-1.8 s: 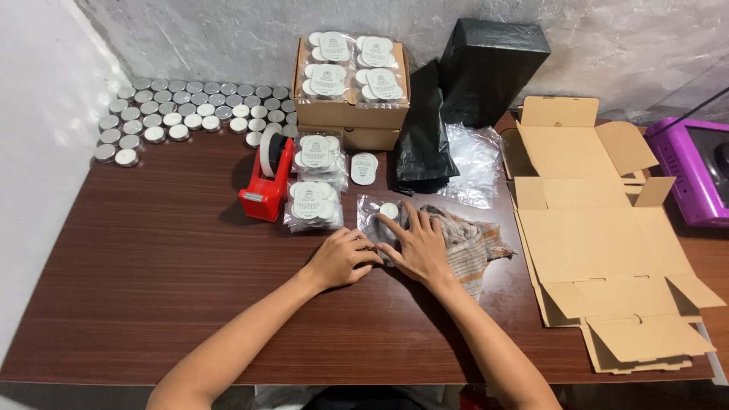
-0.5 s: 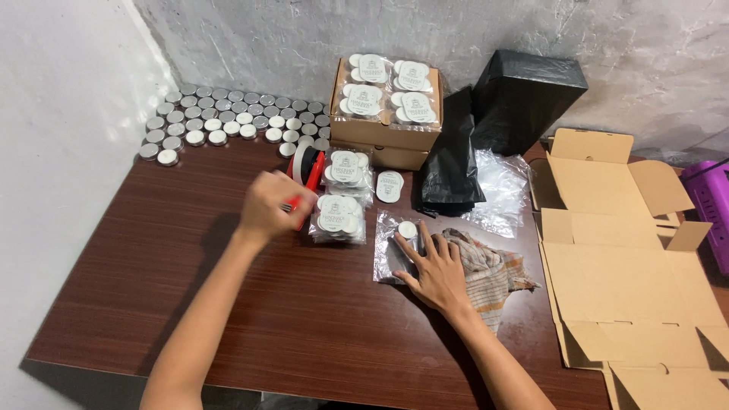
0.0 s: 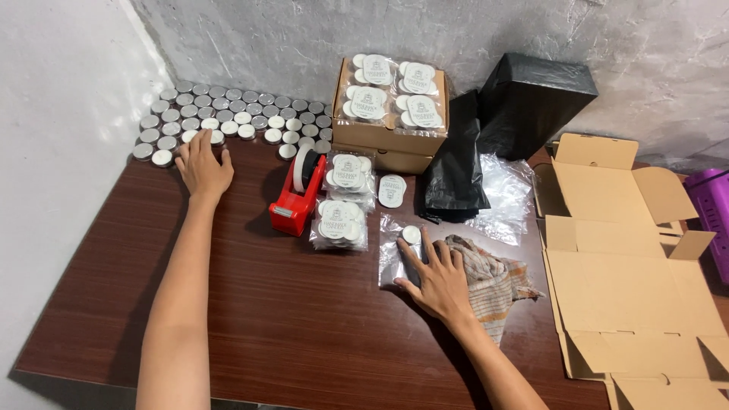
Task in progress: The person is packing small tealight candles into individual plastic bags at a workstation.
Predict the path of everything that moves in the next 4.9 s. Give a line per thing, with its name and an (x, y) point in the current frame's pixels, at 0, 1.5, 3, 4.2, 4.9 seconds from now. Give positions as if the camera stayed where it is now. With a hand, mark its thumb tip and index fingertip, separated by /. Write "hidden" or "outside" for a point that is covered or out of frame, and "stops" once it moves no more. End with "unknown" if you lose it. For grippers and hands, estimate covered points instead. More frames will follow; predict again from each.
striped cloth rag: (490, 282) (495, 284) (460, 282) (456, 284) (454, 288)
small clear plastic bag: (400, 252) (404, 235) stops
white tealight candle: (190, 138) (370, 225) (425, 255) (431, 256) (426, 263)
left hand: (225, 152)/(210, 132) (360, 224)/(355, 200) (419, 264)/(415, 245) stops
right hand: (394, 279)/(399, 240) (452, 261)/(465, 236) (419, 263)/(417, 254) (422, 264)/(424, 260) (421, 265)/(422, 258)

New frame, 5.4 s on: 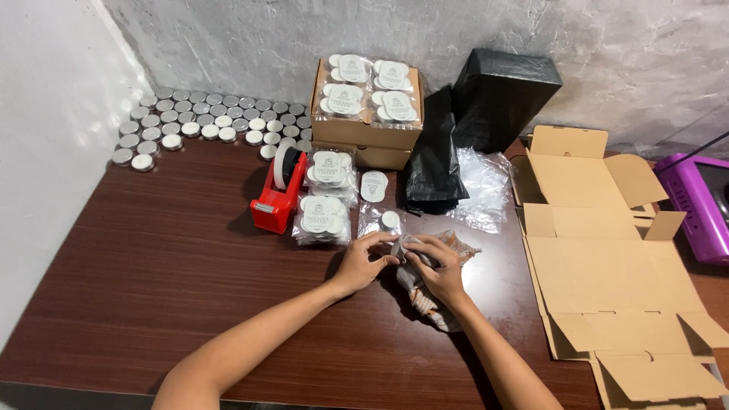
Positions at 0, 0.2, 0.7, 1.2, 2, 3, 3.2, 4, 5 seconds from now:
right hand: (406, 251)/(404, 244) (406, 252)/(403, 240) (404, 255)/(397, 246) (398, 255)/(391, 248) (402, 257)/(407, 245) (402, 258)/(407, 239) (401, 259)/(407, 241) (404, 256)/(402, 244) (401, 267)/(404, 259)

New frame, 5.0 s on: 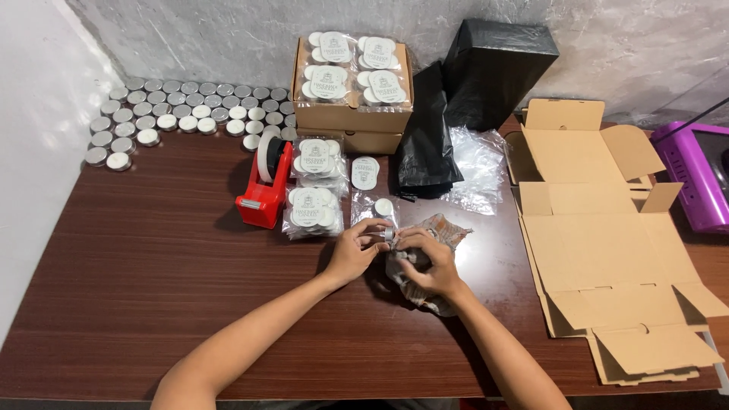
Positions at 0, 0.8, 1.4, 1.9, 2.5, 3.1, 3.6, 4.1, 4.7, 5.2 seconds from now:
right hand: (396, 258)/(398, 249) (402, 234)/(398, 228) (400, 241)/(394, 236) (400, 243)/(399, 231) (400, 241)/(392, 241) (403, 244)/(400, 224) (395, 253)/(397, 245) (397, 241)/(390, 234) (402, 240)/(393, 225) (398, 246)/(398, 236)

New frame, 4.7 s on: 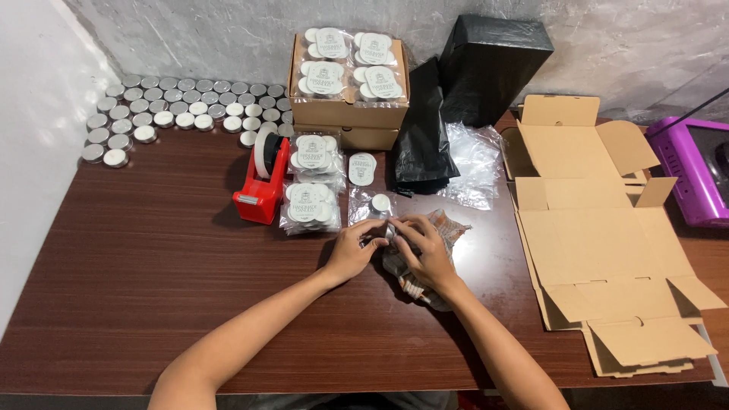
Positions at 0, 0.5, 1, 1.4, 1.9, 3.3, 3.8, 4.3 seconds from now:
striped cloth rag: (426, 257) (426, 257) (427, 257) (426, 258) (427, 257) (448, 248) stops
left hand: (390, 238)/(388, 220) (392, 236)/(392, 217) (393, 242)/(395, 224) (391, 244)/(392, 229) (388, 240)/(391, 222) (378, 243)/(385, 212) (364, 263)/(365, 241) (363, 256)/(360, 249)
right hand: (398, 235)/(390, 219) (394, 240)/(394, 231) (403, 229)/(400, 219) (397, 237)/(392, 232) (392, 248)/(389, 243) (400, 241)/(389, 234) (397, 242)/(398, 237) (396, 246)/(396, 238)

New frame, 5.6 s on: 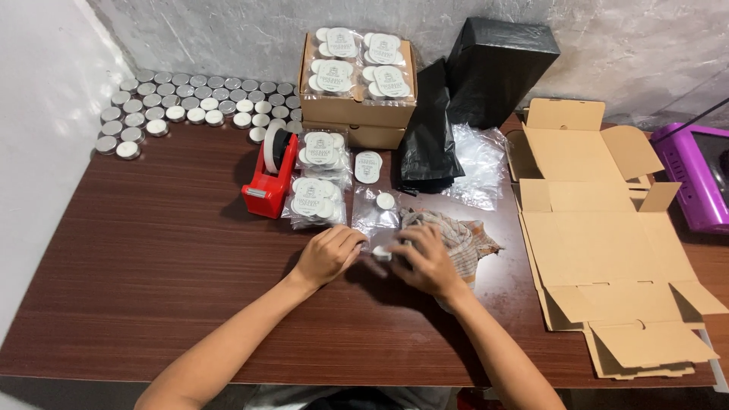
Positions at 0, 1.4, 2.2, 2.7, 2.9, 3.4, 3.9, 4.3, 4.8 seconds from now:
small clear plastic bag: (376, 222) (375, 229) (377, 235) (375, 237) (375, 237) (374, 237) (370, 237) (368, 238) (375, 225)
white tealight candle: (382, 253) (366, 217) (370, 222) (368, 212) stops
white tealight candle: (128, 149) (128, 149) (128, 149) (128, 149) (128, 149) (128, 149) (128, 149) (132, 158) (160, 171)
left hand: (361, 243)/(363, 239) (366, 255)/(363, 240) (369, 254)/(370, 234) (368, 255)/(364, 228) (368, 255)/(366, 227) (359, 259)/(355, 243) (161, 173)/(125, 155) (158, 174)/(136, 164) (172, 174)/(151, 163)
right hand: (388, 254)/(387, 247) (385, 252)/(388, 238) (388, 249)/(394, 241) (390, 247)/(396, 229) (385, 250)/(391, 217) stops

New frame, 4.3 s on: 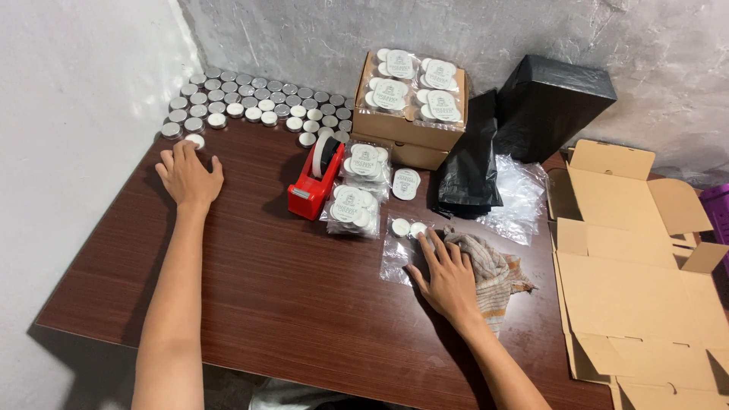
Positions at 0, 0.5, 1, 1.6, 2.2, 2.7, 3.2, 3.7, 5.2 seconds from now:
striped cloth rag: (487, 277) (487, 277) (481, 280) (461, 280) (458, 281) stops
small clear plastic bag: (403, 251) (412, 239) stops
white tealight candle: (195, 142) (216, 158) (314, 171) (431, 248) stops
left hand: (214, 160)/(196, 148) (226, 162)/(210, 150) (322, 186)/(314, 156) (436, 258)/(435, 237) (430, 253)/(435, 233) (433, 256)/(436, 238) stops
right hand: (408, 266)/(420, 234) (420, 263)/(423, 237) (455, 254)/(462, 243) (442, 252)/(446, 242) (435, 255)/(433, 251) (437, 254)/(435, 248) (435, 258)/(435, 252) (434, 262)/(434, 259) (443, 250)/(437, 238)

